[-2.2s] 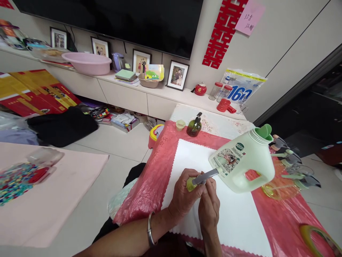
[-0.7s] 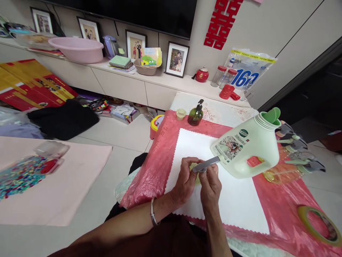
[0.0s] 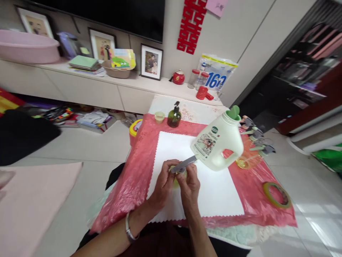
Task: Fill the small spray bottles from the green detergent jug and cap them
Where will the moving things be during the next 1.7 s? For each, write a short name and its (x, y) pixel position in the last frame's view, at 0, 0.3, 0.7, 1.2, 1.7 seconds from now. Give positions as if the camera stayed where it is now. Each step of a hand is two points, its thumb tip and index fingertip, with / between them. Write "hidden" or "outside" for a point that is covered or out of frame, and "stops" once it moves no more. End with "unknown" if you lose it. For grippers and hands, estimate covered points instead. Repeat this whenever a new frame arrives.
yellow spray bottle with grey trigger: (179, 174) (180, 174) (181, 176) (185, 176) (190, 179)
left hand: (176, 169)/(178, 164) (172, 169)/(176, 163) (171, 171)/(175, 163) (172, 173)/(177, 171) (176, 177)/(180, 172)
right hand: (180, 172)/(180, 165) (173, 180)/(182, 163) (174, 183)/(186, 164) (186, 186)/(191, 168) (186, 186)/(200, 168)

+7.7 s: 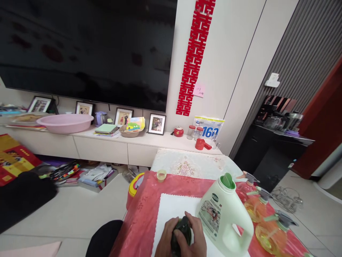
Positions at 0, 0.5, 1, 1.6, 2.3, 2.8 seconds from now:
black pump cap: (183, 224) (185, 225) (187, 222) (185, 219) (194, 231) (199, 239)
left hand: (185, 241)/(181, 220) (189, 245)/(182, 222) (189, 248)/(185, 219) (188, 249)/(181, 220) outside/(180, 220) outside/(179, 220)
right hand: (181, 228)/(185, 215) (185, 233)/(187, 217) stops

